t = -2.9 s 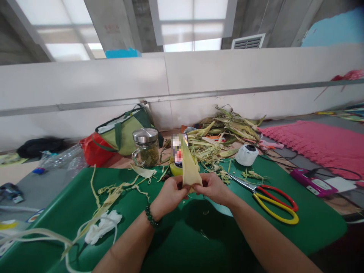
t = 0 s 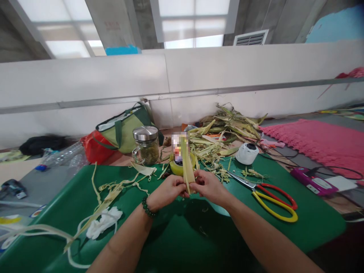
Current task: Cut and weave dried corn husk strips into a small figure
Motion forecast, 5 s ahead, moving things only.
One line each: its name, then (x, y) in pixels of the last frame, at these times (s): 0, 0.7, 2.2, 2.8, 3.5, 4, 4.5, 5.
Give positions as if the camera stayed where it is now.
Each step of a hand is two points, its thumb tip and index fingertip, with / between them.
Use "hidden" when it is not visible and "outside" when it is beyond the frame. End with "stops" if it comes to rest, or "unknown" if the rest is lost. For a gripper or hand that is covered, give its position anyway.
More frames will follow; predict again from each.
pale dried corn husk strips: (187, 168) (186, 166) (192, 172) (170, 164) (189, 176) (179, 170) (180, 170) (182, 176)
left hand: (192, 188)/(195, 193) (195, 182)/(192, 183) (181, 181)/(182, 184) (175, 175)/(174, 171) (200, 186)/(201, 192) (189, 172)/(189, 176) stops
right hand: (190, 186)/(191, 183) (190, 183)/(195, 186) (191, 192)/(196, 196) (200, 189)/(204, 194) (187, 189)/(195, 196) (188, 181)/(197, 191) (186, 185)/(193, 192) (188, 189)/(194, 194)

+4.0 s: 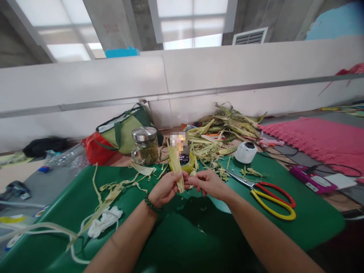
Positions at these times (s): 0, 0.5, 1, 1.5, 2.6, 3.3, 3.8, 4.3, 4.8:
pale dried corn husk strips: (177, 170) (178, 170) (180, 175) (200, 186) (182, 209) (176, 208) (176, 208) (177, 198) (169, 196)
left hand: (187, 172)/(187, 176) (189, 174)/(188, 173) (188, 173)/(187, 175) (203, 201)/(200, 203) (199, 181)/(196, 189) (198, 183)/(192, 191) (198, 182)/(194, 190) (196, 179)/(192, 191) (180, 165)/(174, 173)
right hand: (186, 181)/(196, 190) (185, 185)/(192, 191) (187, 189)/(192, 193) (196, 165)/(200, 171) (189, 168)/(195, 180) (192, 173)/(195, 176) (188, 179)/(190, 178) (191, 173)/(194, 175) (217, 173)/(211, 174)

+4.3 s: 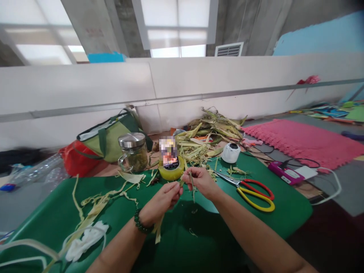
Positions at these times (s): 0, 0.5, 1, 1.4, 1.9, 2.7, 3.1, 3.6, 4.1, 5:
pale dried corn husk strips: (167, 203) (159, 202) (163, 207) (168, 200) (173, 208) (170, 204) (169, 211) (163, 209) stops
thin white thread: hidden (194, 181) (209, 148) (188, 181) (189, 182) (244, 166) (186, 182) stops
left hand: (185, 183)/(182, 195) (169, 170)/(164, 178) (177, 176)/(174, 186) (175, 172)/(176, 181) (185, 177)/(181, 189) (177, 172)/(175, 181) (180, 176)/(178, 186) (176, 175)/(173, 185) (179, 176)/(176, 189) (181, 178)/(177, 191)
right hand: (181, 176)/(183, 179) (205, 174)/(201, 176) (223, 136)/(223, 140) (192, 180)/(192, 185) (193, 180)/(193, 182) (264, 153)/(258, 141) (180, 196)/(175, 181) (186, 179)/(190, 185) (189, 179)/(190, 184) (188, 182)/(189, 187)

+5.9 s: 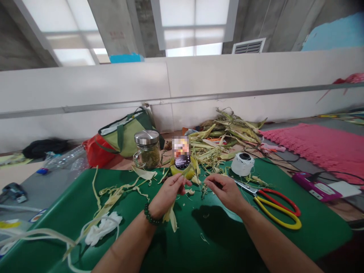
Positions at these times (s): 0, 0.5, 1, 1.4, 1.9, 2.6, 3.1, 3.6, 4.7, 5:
pale dried corn husk strips: (172, 205) (184, 211) (176, 206) (175, 205) (173, 209) (189, 193) (178, 198) (175, 205) (187, 213) (179, 194)
thin white thread: (199, 184) (197, 190) (200, 186) (196, 191) (196, 185) (194, 192) (191, 183) (203, 187) (199, 202) (188, 189)
left hand: (189, 174)/(186, 186) (200, 181)/(197, 190) (196, 187)/(193, 194) (194, 184)/(187, 191) (195, 183)/(188, 193) (191, 188)/(190, 194) (190, 174)/(189, 179) (196, 183)/(193, 191) (199, 209)/(193, 219) (188, 175)/(183, 184)
right hand: (205, 181)/(206, 186) (198, 191)/(197, 196) (202, 183)/(202, 187) (198, 192)/(199, 197) (199, 186)/(200, 194) (195, 197)/(196, 203) (195, 183)/(192, 189) (217, 169)/(212, 167) (199, 192)/(200, 198) (193, 192)/(193, 199)

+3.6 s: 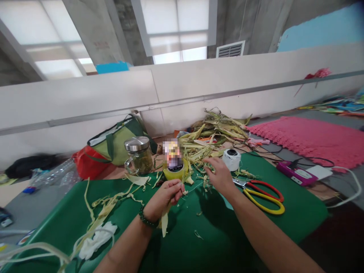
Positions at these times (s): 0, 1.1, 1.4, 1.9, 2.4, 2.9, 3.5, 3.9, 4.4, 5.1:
pale dried corn husk strips: (167, 207) (178, 213) (171, 196) (169, 196) (164, 206) (170, 201) (179, 206) (175, 191) (167, 201) (164, 196)
thin white thread: (195, 187) (190, 201) (181, 190) (181, 190) (192, 180) (182, 184) (186, 198) (180, 190) (185, 182) (199, 173)
left hand: (186, 183)/(184, 191) (190, 207)/(185, 218) (178, 177)/(175, 186) (175, 176)/(176, 182) (184, 183)/(183, 193) (183, 179)/(178, 190) (185, 204)/(185, 213) (177, 181)/(178, 188) (180, 179)/(180, 190) (179, 178)/(179, 189)
right hand: (206, 168)/(202, 166) (190, 191)/(192, 197) (184, 192)/(186, 199) (186, 189)/(188, 199) (197, 173)/(198, 173) (182, 186)/(182, 184) (190, 196)/(190, 201) (185, 194)/(186, 201) (187, 181)/(189, 188) (220, 164)/(215, 153)

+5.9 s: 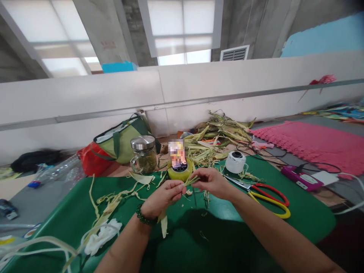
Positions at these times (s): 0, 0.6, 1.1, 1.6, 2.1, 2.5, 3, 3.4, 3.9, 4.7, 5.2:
pale dried corn husk strips: (171, 199) (168, 202) (175, 197) (175, 197) (170, 201) (173, 190) (174, 200) (179, 193) (181, 197) (179, 192) (174, 204)
thin white thread: (192, 190) (186, 185) (184, 187) (185, 190) (189, 184) (181, 190) (185, 183) (181, 194) (185, 190) (185, 191) hidden
left hand: (189, 185)/(183, 196) (184, 179)/(185, 186) (182, 177)/(183, 185) (181, 179)/(182, 187) (187, 182)/(187, 193) (173, 176)/(176, 183) (182, 182)/(184, 189) (181, 180)/(184, 187) (188, 192)/(187, 198) (183, 179)/(183, 186) (189, 178)/(189, 184)
right hand: (192, 183)/(190, 181) (191, 184)/(187, 183) (189, 193)/(184, 192) (194, 195)/(193, 199) (186, 183)/(188, 190) (193, 202)/(190, 204) (188, 183)/(188, 192) (181, 198)/(186, 204) (191, 189)/(190, 192) (187, 194)/(191, 201) (225, 166)/(227, 168)

